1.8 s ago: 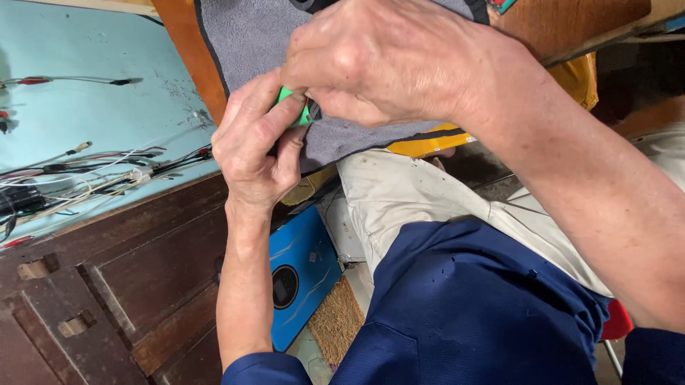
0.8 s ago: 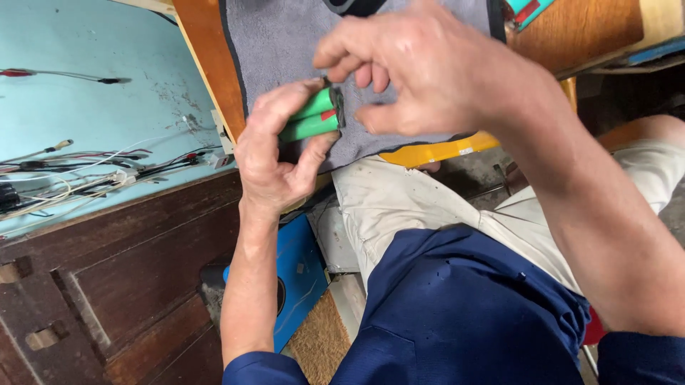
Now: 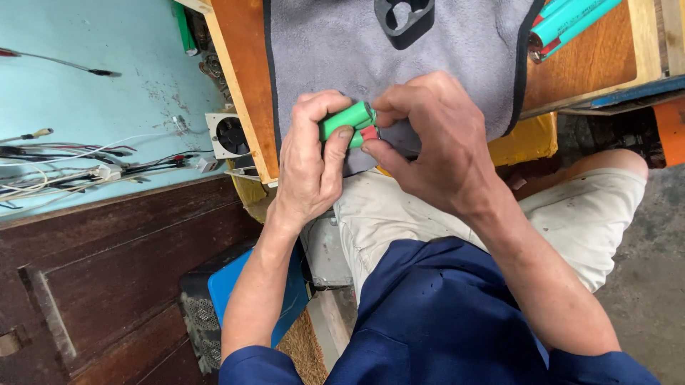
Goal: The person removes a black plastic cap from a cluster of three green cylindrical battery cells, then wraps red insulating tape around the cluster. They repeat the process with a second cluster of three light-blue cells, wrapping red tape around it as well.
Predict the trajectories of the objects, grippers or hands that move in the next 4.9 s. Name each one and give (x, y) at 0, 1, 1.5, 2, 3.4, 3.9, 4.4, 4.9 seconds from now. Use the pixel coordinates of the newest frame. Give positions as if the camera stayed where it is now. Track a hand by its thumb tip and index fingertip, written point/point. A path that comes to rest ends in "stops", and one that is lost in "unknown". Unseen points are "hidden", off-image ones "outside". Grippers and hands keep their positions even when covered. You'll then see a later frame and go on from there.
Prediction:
green three-cell battery cluster: (347, 125) (352, 130) (356, 129) (358, 125) (361, 127) (363, 123) (362, 123) (367, 127)
left hand: (341, 129)/(343, 106) (353, 139)/(363, 111) (351, 129)/(357, 107) (357, 130)/(359, 108) (362, 141)/(366, 114) (359, 123)/(364, 106) (355, 123)/(361, 121) (362, 125)/(366, 129)
right hand: (366, 135)/(381, 104) (370, 136)/(382, 132) (375, 139)/(390, 109) (374, 135)/(399, 100) (378, 122)/(403, 125) (392, 132)/(399, 110) (402, 109)/(390, 91) (387, 118)/(373, 107)

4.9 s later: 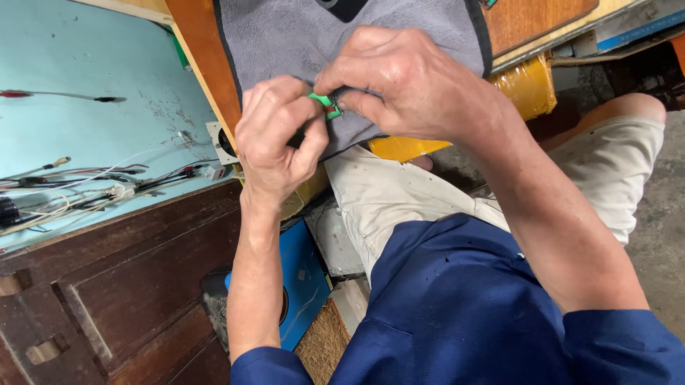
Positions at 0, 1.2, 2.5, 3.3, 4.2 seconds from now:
green three-cell battery cluster: (319, 107) (316, 106) (312, 110) (314, 110) (370, 229)
left hand: (313, 105)/(316, 109) (329, 110)/(334, 111) (322, 113)/(318, 89) (328, 116)/(315, 66) (396, 226)/(379, 210)
right hand: (340, 95)/(320, 85) (333, 90)/(314, 89) (339, 88)/(320, 79) (342, 64)/(341, 71) (390, 213)/(385, 211)

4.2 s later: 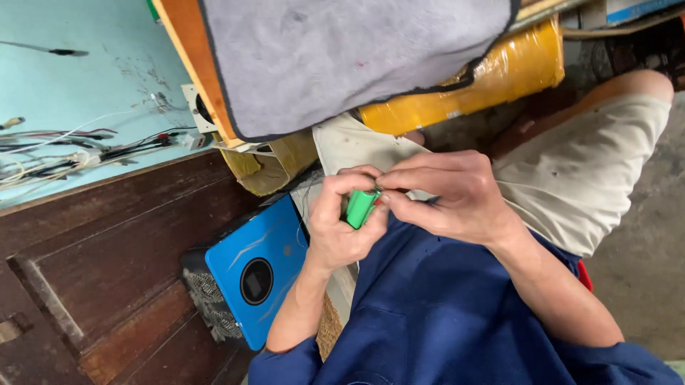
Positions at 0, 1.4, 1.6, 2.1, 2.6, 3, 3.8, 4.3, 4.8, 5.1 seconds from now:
green three-cell battery cluster: (362, 206) (382, 204) (381, 196) (352, 172) (354, 164) (353, 155) (380, 179) (379, 186) (387, 192) (384, 183)
left hand: (391, 203)/(372, 186) (399, 199)/(392, 179) (396, 195)/(389, 170) (378, 168)/(365, 141) (371, 168)/(359, 144) (376, 158)/(359, 126) (364, 177)/(363, 129) (366, 185)/(371, 162) (375, 185)/(380, 159) (368, 181)/(367, 159)
right hand: (385, 189)/(380, 187) (402, 191)/(400, 194) (404, 181)/(398, 181) (392, 145)/(373, 148) (381, 151)/(383, 139) (386, 146)/(383, 131) (393, 164)/(395, 143) (385, 178)/(387, 172) (397, 177)/(391, 185) (394, 177)/(398, 173)

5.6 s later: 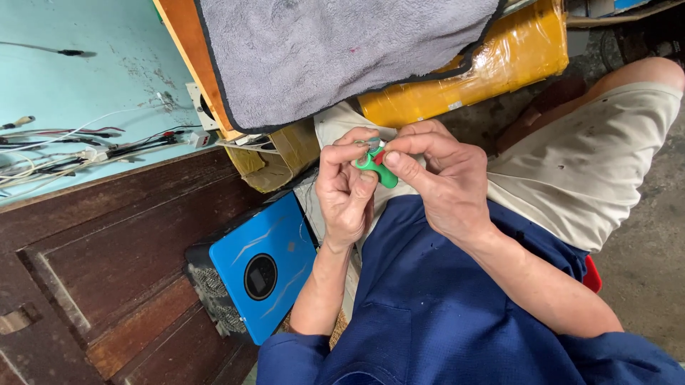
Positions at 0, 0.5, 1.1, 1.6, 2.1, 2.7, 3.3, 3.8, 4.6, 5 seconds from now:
left hand: (368, 170)/(363, 147) (371, 171)/(365, 148) (382, 175)/(371, 156) (386, 186)/(360, 155) (385, 190)/(359, 168) (377, 187)/(362, 160) (380, 181)/(368, 156) (353, 168)/(356, 142) (370, 177)/(362, 156) (373, 175)/(368, 159)
right hand: (385, 155)/(388, 149) (385, 157)/(388, 151) (387, 159)/(392, 152) (382, 164)/(390, 155) (374, 172)/(389, 162) (381, 163)/(386, 145) (395, 151)/(387, 156) (383, 155)/(375, 151) (384, 152)/(382, 151) (391, 152)/(387, 161)

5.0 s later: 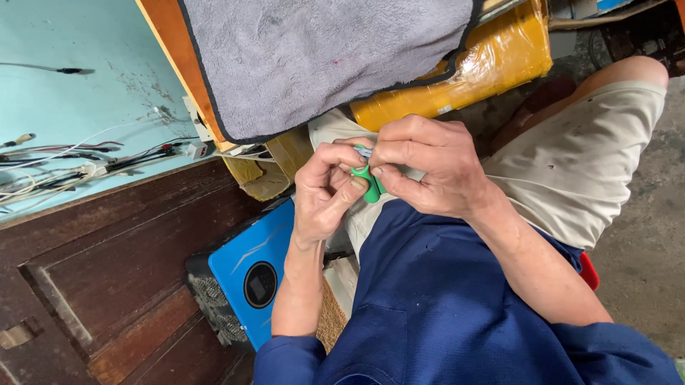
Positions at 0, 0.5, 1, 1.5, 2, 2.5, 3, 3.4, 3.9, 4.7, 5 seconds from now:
green three-cell battery cluster: (367, 176) (372, 172) (371, 170) (361, 162) (369, 161) (342, 156) (265, 83) (249, 33) (241, 25) (238, 34) (242, 30)
left hand: (362, 180)/(357, 165) (367, 176)/(363, 158) (384, 191)/(359, 166) (378, 169)/(355, 162) (380, 173)/(370, 166) (346, 163)/(328, 133) (270, 70)/(274, 18) (285, 39)/outside (282, 44)/outside (267, 19)/(259, 3) (277, 28)/outside
right hand: (379, 157)/(375, 167) (375, 160)/(375, 134) (372, 169)/(368, 145) (376, 165)/(387, 126) (382, 163)/(403, 135) (381, 154)/(397, 137) (364, 128)/(369, 103) (317, 29)/outside (291, 11)/(289, 11) (279, 2)/outside (288, 5)/outside

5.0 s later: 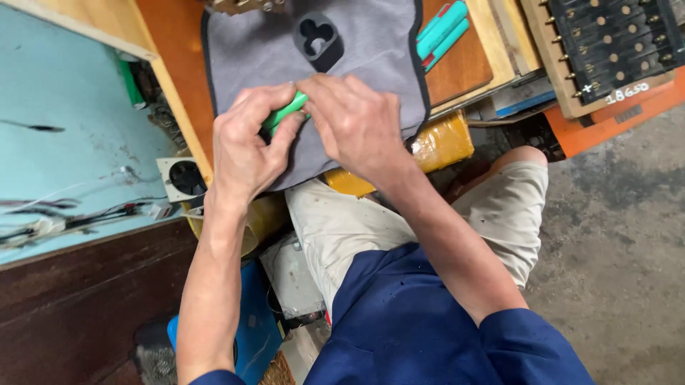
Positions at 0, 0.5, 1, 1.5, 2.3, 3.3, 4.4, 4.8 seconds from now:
green three-cell battery cluster: (285, 111) (284, 115) (291, 118) (289, 109) (304, 113) stops
light-blue three-cell battery cluster: (441, 33) (441, 33) (441, 33) (441, 33) (440, 39) (426, 96) (430, 124) (427, 151)
left hand: (302, 112)/(295, 93) (282, 133)/(266, 105) (298, 131)/(276, 98) (301, 129)/(282, 90) (432, 122)/(427, 99) (441, 121)/(423, 67) (443, 151)/(443, 93) (442, 160)/(455, 110)
right hand: (314, 98)/(303, 82) (306, 125)/(289, 80) (294, 121)/(284, 99) (299, 119)/(293, 95) (455, 37)/outside (448, 96)/(468, 73) (447, 123)/(477, 95) (448, 131)/(465, 116)

